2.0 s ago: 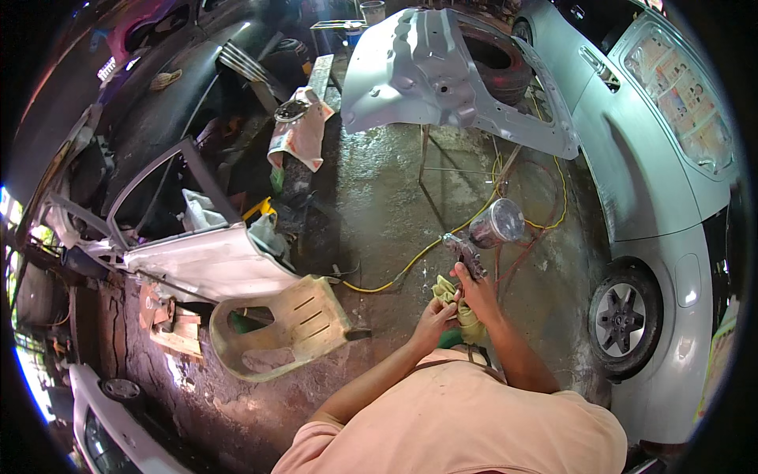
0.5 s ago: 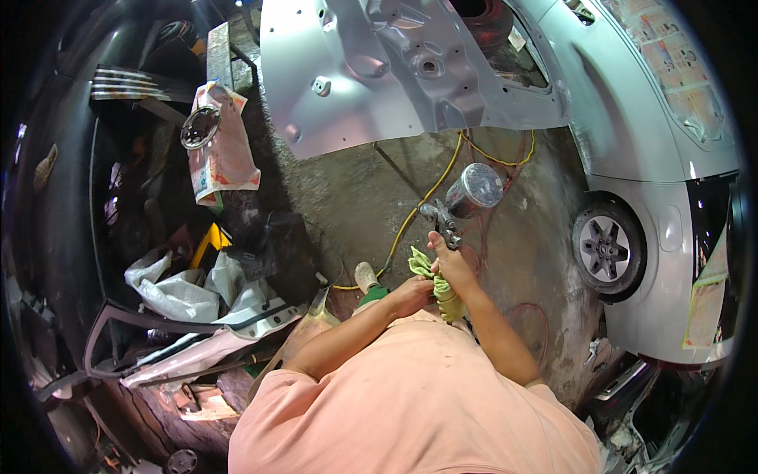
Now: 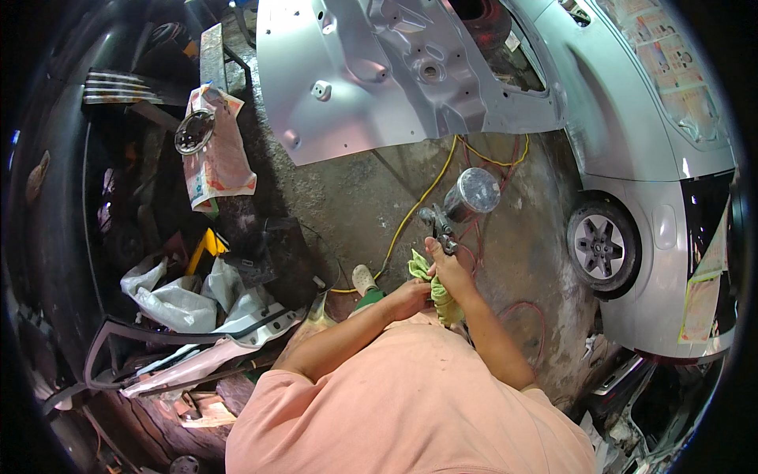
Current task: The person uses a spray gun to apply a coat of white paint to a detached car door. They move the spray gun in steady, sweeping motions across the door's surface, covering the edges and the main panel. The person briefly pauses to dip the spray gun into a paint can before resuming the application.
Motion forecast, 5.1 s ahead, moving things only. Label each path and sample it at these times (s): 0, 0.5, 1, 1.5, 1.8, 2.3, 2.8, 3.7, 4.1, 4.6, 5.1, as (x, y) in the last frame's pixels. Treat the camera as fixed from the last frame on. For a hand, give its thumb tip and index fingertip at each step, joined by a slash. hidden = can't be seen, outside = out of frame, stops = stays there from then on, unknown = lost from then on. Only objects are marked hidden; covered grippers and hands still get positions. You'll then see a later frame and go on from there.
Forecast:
metal spray gun with paint cup and tied-on rag: (445, 222) (471, 214) (520, 174) (405, 156) (281, 176) (451, 143) (294, 149) (351, 94) (266, 103) (396, 17) (241, 89)
red air hose: (476, 255) (496, 244) (478, 303) (420, 273) (424, 250) (444, 296) (382, 279) (382, 262) (355, 236) (477, 240) (388, 246)
left hand: (437, 284)/(449, 283) (458, 278)/(468, 276) (489, 269)/(497, 274) (389, 275)/(399, 271) (351, 281)/(358, 277) (375, 272)/(382, 266) (338, 223)/(355, 214) (374, 177)/(390, 171) (318, 182)/(332, 166) (443, 256)/(451, 268) (351, 277)/(359, 273)
right hand: (427, 241)/(436, 239) (461, 233)/(459, 235) (507, 195)/(505, 197) (383, 180)/(402, 183) (269, 203)/(296, 195) (419, 161)/(438, 173) (277, 170)/(304, 162) (328, 109)/(349, 113) (249, 122)/(271, 122) (363, 33)/(396, 49) (228, 107)/(249, 102)

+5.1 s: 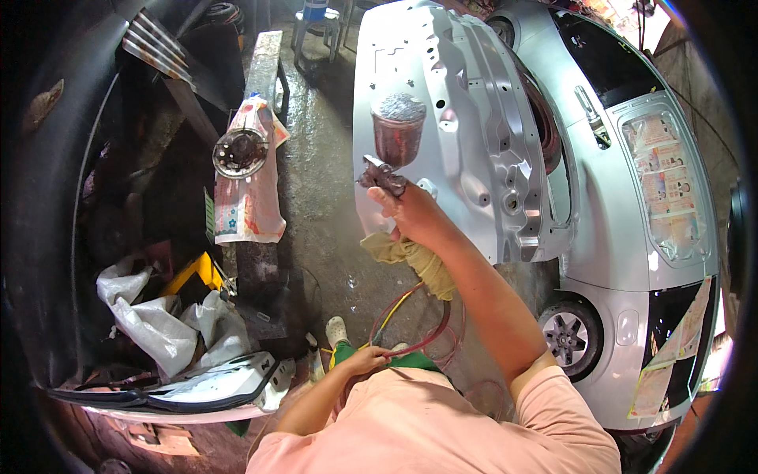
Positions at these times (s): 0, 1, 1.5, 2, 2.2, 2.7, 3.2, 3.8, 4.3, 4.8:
metal spray gun with paint cup and tied-on rag: (387, 173) (411, 135) (476, 110) (458, 95) (384, 93) (496, 75) (409, 63) (469, 43) (421, 33) (428, 23)
red air hose: (429, 339) (436, 335) (472, 332) (471, 309) (433, 307) (494, 290) (457, 269) (497, 248) (467, 226) (479, 218)
left hand: (391, 361)/(394, 357) (380, 358)/(375, 355) (397, 355)/(393, 350) (397, 348)/(392, 343) (378, 350)/(375, 346) (423, 327)/(416, 323) (402, 328)/(395, 328) (433, 304)/(425, 303) (421, 301)/(416, 298) (431, 288)/(427, 285)
right hand: (374, 191)/(382, 188) (393, 156)/(400, 156) (457, 128)/(463, 131) (439, 111)/(443, 113) (368, 109)/(373, 114) (478, 85)/(483, 88) (393, 76)/(398, 79) (452, 50)/(458, 58) (407, 44)/(412, 51) (410, 34)/(419, 42)

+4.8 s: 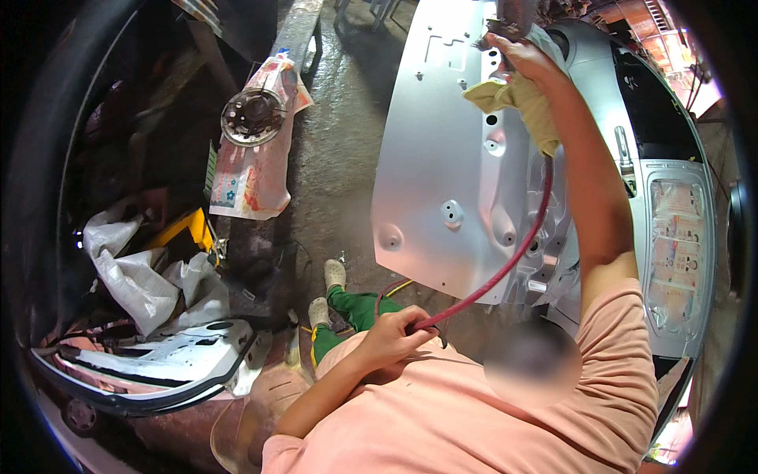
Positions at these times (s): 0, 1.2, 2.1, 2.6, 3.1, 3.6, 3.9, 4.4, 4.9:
metal spray gun with paint cup and tied-on rag: (507, 28) (512, 7) (555, 387) (530, 442) (534, 460) (567, 406) (593, 353) (597, 319) (595, 318)
red air hose: (503, 271) (505, 225) (422, 409) (489, 391) (514, 414) (538, 386) (550, 384) (557, 362) (560, 358)
left hand: (433, 332)/(429, 325) (453, 308)/(454, 300) (444, 382)/(444, 378) (483, 440)/(484, 433) (499, 456)/(496, 455) (538, 415)/(537, 413) (562, 367)/(560, 365) (566, 335)/(565, 332) (570, 335)/(568, 332)
right hand: (484, 35)/(488, 45) (495, 11)/(499, 20) (540, 399)/(537, 382) (524, 445)/(523, 436) (532, 463)/(528, 456) (563, 408)/(561, 404) (592, 358)/(585, 354) (599, 323)/(590, 319) (595, 322)/(587, 321)

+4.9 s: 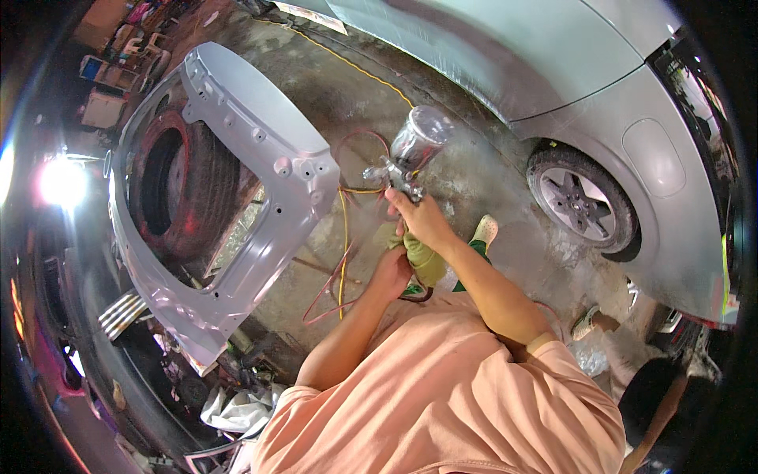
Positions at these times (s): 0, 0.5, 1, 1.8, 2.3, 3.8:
metal spray gun with paint cup and tied-on rag: (400, 175) (487, 111) outside (365, 89) (278, 31) (300, 70)
red air hose: (420, 297) (430, 230) (473, 154) (454, 206) (398, 90) (412, 97)
left hand: (407, 243)/(415, 233) (490, 193)/(488, 180) (449, 203)/(443, 202) (464, 227)/(466, 240) (408, 143)/(413, 157) (438, 150)/(441, 163)
right hand: (391, 193)/(394, 201) (486, 125)/(476, 139) outside (385, 89)/(378, 94) (289, 28)/(290, 32) (320, 62)/(318, 72)

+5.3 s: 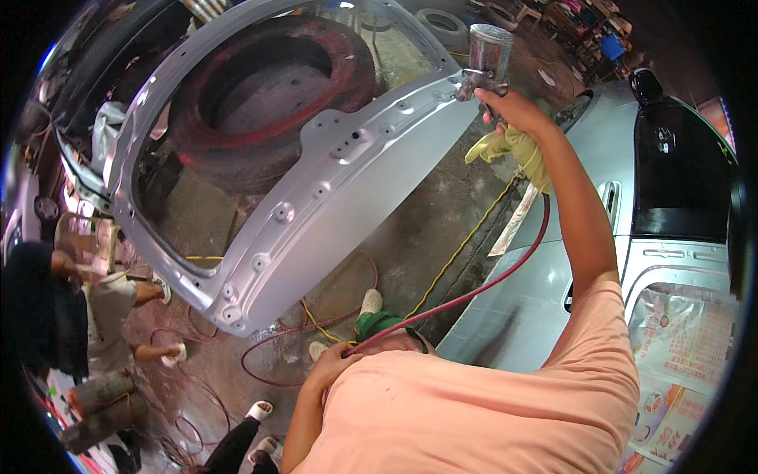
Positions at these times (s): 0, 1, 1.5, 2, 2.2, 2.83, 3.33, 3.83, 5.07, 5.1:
metal spray gun with paint cup and tied-on rag: (483, 81) (535, 104) (458, 180) (307, 357) (356, 322) (535, 125) (536, 110) (576, 114) (578, 90) (578, 87)
red air hose: (474, 293) (465, 283) (430, 345) (357, 380) (371, 371) (448, 283) (462, 272) (477, 265) hidden hidden
left hand: (361, 355)/(356, 354) (360, 346)/(356, 354) (334, 376)/(326, 375) (300, 397)/(293, 392) (305, 393)/(297, 391) (361, 326)/(351, 323) (378, 287)/(374, 286) (410, 239)/(407, 229) (567, 114)/(569, 117) (567, 113)/(569, 115)
right hand: (478, 94)/(477, 101) (534, 105)/(527, 114) (447, 203)/(451, 197) (309, 386)/(318, 360) (353, 348)/(359, 329) (527, 131)/(522, 138) (531, 103)/(521, 112) (577, 123)/(565, 125) (577, 89)/(570, 91) (577, 86)/(570, 89)

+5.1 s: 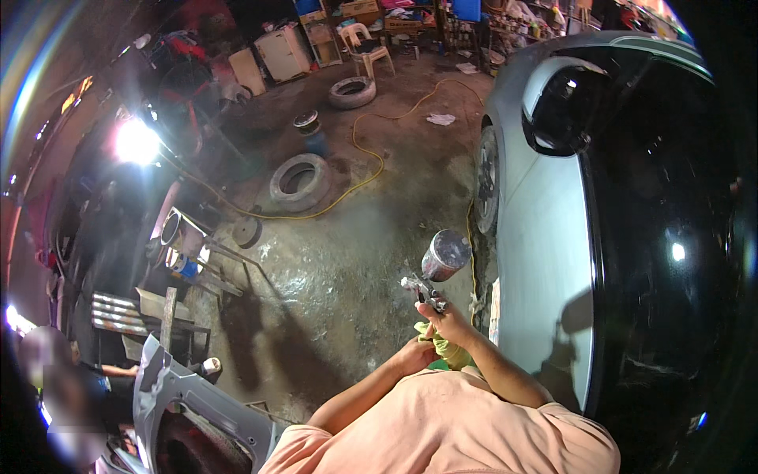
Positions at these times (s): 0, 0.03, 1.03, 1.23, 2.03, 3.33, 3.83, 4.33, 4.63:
metal spray gun with paint cup and tied-on rag: (429, 287) (428, 278) (380, 147) (351, 148) (322, 165) (125, 245) (133, 324) (128, 302) (131, 301)
red air hose: hidden hidden hidden hidden (356, 214) (258, 237) (270, 283) (237, 273) (224, 272)
left hand: (436, 343)/(447, 332) (437, 337)/(447, 325) (402, 186)/(409, 181) (385, 180)/(391, 174) (362, 156)/(359, 156) (286, 255)/(285, 259) (335, 279)/(344, 281) (284, 266)/(291, 268) (268, 261)/(276, 263)
right hand: (419, 307)/(419, 298) (419, 299)/(418, 292) (375, 156)/(379, 160) (350, 153)/(354, 159) (336, 162)/(336, 169) (131, 247)/(138, 255) (139, 324)/(145, 325) (131, 304)/(136, 307) (135, 305)/(138, 306)

